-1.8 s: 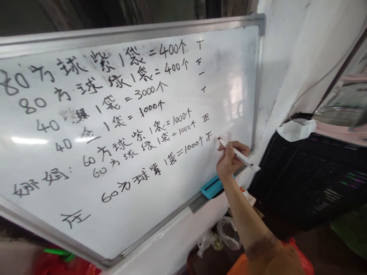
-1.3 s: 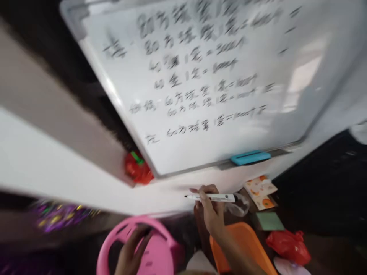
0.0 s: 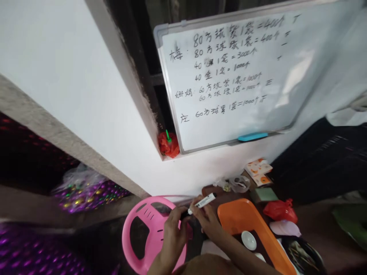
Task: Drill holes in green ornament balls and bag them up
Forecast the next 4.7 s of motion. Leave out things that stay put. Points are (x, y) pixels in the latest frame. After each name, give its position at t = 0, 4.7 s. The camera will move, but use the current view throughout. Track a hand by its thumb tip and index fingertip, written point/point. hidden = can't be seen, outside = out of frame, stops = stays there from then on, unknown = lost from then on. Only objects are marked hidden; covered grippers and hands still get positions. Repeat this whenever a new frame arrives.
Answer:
left hand: (187, 215)/(189, 209) (194, 243)/(192, 232)

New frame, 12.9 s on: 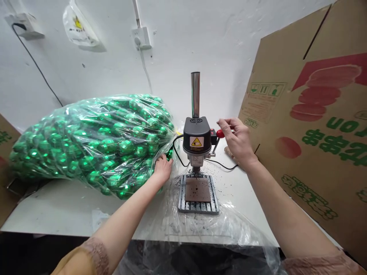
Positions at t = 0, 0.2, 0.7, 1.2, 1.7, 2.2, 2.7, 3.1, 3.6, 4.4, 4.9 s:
green faceted ornament ball: (168, 154) (168, 154) (173, 163) (188, 187) (184, 188) (190, 197) (191, 201) (187, 193) (193, 183) (194, 182) (198, 184)
left hand: (167, 164)/(170, 162) (163, 165)/(169, 160) (177, 167)/(177, 158) (181, 181)/(185, 176) (179, 184)/(187, 184) (185, 194)/(194, 196) (196, 210)/(187, 192) (192, 198)/(185, 185) (194, 184)/(191, 176) (196, 182)/(193, 176) (201, 188)/(197, 178)
right hand: (222, 119)/(219, 124) (219, 119)/(215, 127) (217, 121)/(212, 131) (220, 119)/(211, 131) (234, 136)/(232, 131) (187, 204)/(190, 185) (189, 208)/(192, 190) (203, 202)/(206, 183) (233, 163)/(234, 159) (232, 162)/(232, 158) (236, 154)/(237, 149)

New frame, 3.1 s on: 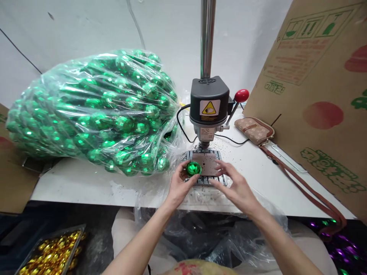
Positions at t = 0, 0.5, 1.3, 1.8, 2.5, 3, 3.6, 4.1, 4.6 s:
green faceted ornament ball: (193, 169) (199, 158) (200, 157) (205, 159) stops
drill press lever with red knob: (241, 96) (241, 96) (241, 96) (241, 96) (241, 96) (240, 110) (241, 126) (241, 133) (241, 132)
left hand: (199, 174)/(191, 161) (201, 159)/(197, 152) (203, 157)/(199, 151) (209, 163)/(203, 153) stops
right hand: (213, 178)/(215, 158) (255, 135)/(256, 129) (253, 133)/(252, 128) (261, 123)/(262, 116) (239, 67)/(238, 84) (239, 79)/(241, 109) (237, 108)/(243, 136) (239, 120)/(244, 144) (243, 112)/(241, 137)

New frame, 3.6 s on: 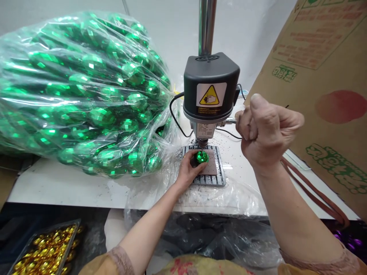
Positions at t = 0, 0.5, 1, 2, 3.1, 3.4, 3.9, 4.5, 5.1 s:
drill press lever with red knob: (252, 124) (251, 133) (251, 131) (246, 88) (252, 81) (249, 83) (251, 84) (254, 109) (253, 125)
right hand: (253, 98)/(255, 138) (255, 115)/(255, 148) (260, 104)/(252, 138) (232, 82)/(221, 80) (250, 35)/(249, 70) (244, 44)/(250, 69) (246, 47)/(251, 72) (258, 68)/(256, 113) (256, 101)/(254, 138)

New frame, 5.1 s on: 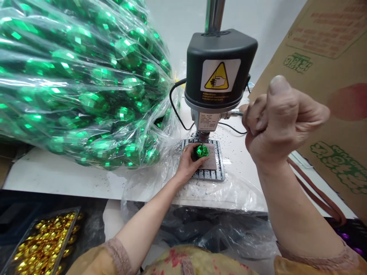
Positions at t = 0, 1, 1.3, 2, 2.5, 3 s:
drill press lever with red knob: (265, 116) (260, 126) (259, 131) (257, 137) (254, 139) (265, 124)
right hand: (275, 84)/(265, 131) (264, 106)/(264, 139) (261, 111)/(256, 141) (251, 122)/(263, 148) (245, 129)/(263, 151) (258, 103)/(263, 137)

